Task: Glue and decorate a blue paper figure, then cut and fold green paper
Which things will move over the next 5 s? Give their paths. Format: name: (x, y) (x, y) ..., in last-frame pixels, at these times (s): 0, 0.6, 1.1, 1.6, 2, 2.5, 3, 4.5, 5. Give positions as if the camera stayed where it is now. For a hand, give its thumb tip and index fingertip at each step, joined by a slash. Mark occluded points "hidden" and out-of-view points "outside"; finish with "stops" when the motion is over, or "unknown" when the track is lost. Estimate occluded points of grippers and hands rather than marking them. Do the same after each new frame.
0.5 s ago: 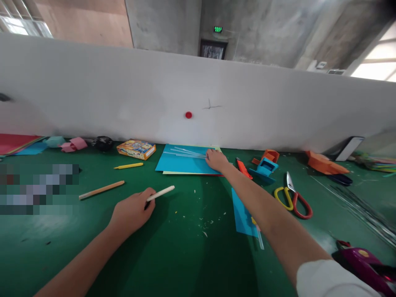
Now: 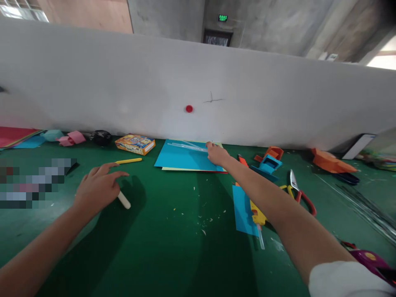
white pen: (121, 197) (96, 210) stops
bunch of clear glue sticks: (191, 147) (202, 142) (215, 138) (210, 144) (206, 140) (183, 136) (186, 149) stops
large blue paper sheet: (189, 157) (189, 157) (197, 155) (197, 157) (195, 158) (180, 219) (197, 241) (212, 214) (212, 212)
left hand: (115, 183)/(126, 175) (159, 156)/(161, 157) (168, 169)/(172, 168) (167, 165)/(172, 166) (166, 164)/(170, 165) outside outside (188, 256)/(204, 232) (191, 256)/(203, 226)
right hand: (206, 157)/(207, 151) (216, 153)/(218, 148) (232, 145)/(233, 141) (228, 149)/(230, 144) (225, 148)/(227, 142) (196, 149)/(198, 144) (212, 156)/(204, 150) (204, 255)/(202, 215) (204, 254)/(203, 212)

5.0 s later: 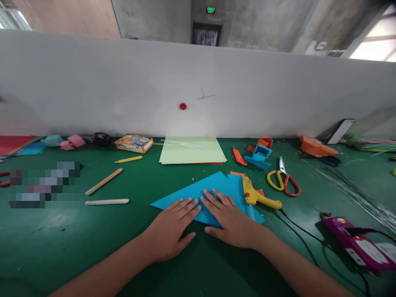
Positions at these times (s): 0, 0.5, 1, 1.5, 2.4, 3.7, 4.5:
left hand: (193, 235)/(202, 210) (196, 235)/(202, 208) (195, 234)/(203, 210) (195, 234)/(202, 210) (197, 238)/(203, 209) (150, 218)/(152, 199) (166, 235)/(175, 208)

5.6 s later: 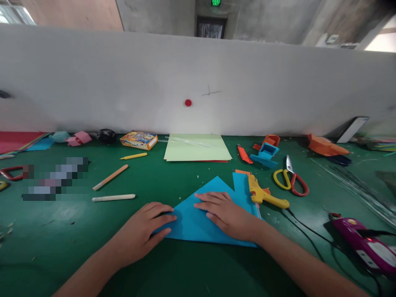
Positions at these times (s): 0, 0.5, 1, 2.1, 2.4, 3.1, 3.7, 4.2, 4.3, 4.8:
large blue paper sheet: (209, 216) (208, 216) (209, 216) (209, 215) (209, 215) (211, 210) (212, 207) stops
left hand: (167, 227)/(178, 219) (164, 220)/(171, 208) (161, 219)/(168, 210) (152, 220)/(160, 213) (154, 218)/(161, 212) (162, 230)/(175, 228) (164, 230)/(179, 225) (164, 229)/(180, 222) (164, 228)/(178, 222) (153, 218)/(156, 222)
right hand: (207, 214)/(194, 208) (208, 218)/(196, 206) (209, 215)/(198, 204) (210, 216)/(198, 205) (209, 215)/(198, 205) (212, 211)/(201, 201) (214, 208)/(203, 199) stops

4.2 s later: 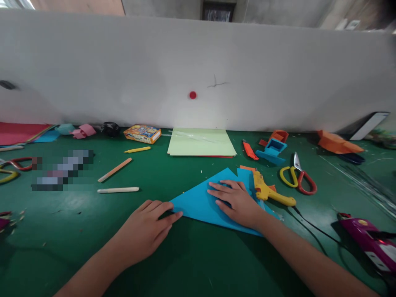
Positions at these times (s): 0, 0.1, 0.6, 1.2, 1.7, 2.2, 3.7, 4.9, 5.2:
left hand: (167, 222)/(183, 216) (167, 221)/(181, 216) (156, 211)/(160, 215) (157, 211)/(170, 208) (159, 214)/(168, 213) (169, 220)/(181, 215) (177, 231)/(187, 209) (175, 235)/(186, 209) (163, 229)/(169, 200)

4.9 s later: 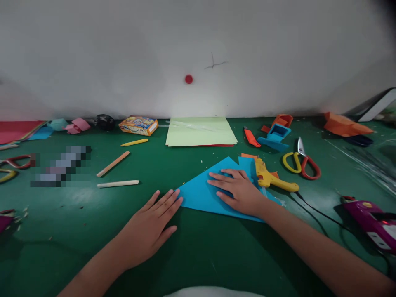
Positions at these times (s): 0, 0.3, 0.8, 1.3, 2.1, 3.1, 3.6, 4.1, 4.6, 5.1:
left hand: (176, 225)/(186, 201) (164, 220)/(168, 192) (148, 209)/(166, 198) (160, 214)/(175, 205) (159, 222)/(181, 208) (158, 222)/(182, 209) (155, 223)/(183, 206) stops
right hand: (218, 193)/(208, 183) (219, 192)/(208, 184) (219, 192)/(208, 184) (219, 193)/(208, 183) (218, 193)/(207, 184) (181, 241)/(176, 226) (198, 231)/(185, 213) (198, 226)/(190, 213) (216, 226)/(200, 207) (274, 237)/(244, 216)

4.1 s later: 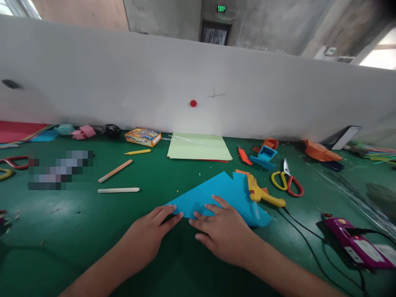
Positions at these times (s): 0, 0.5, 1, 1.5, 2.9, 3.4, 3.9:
large blue paper sheet: (217, 201) (216, 201) (216, 202) (218, 202) (220, 202) (206, 209) (194, 208)
left hand: (154, 231)/(181, 217) (155, 230)/(181, 216) (152, 229)/(180, 215) (176, 236)/(188, 214) (165, 224)/(169, 203) (159, 220)/(159, 224) (166, 221)/(162, 233)
right hand: (197, 234)/(189, 222) (213, 236)/(198, 216) (267, 250)/(239, 228) (271, 249)/(245, 231) (263, 244)/(245, 227) (250, 248)/(233, 230) (232, 243)/(224, 218)

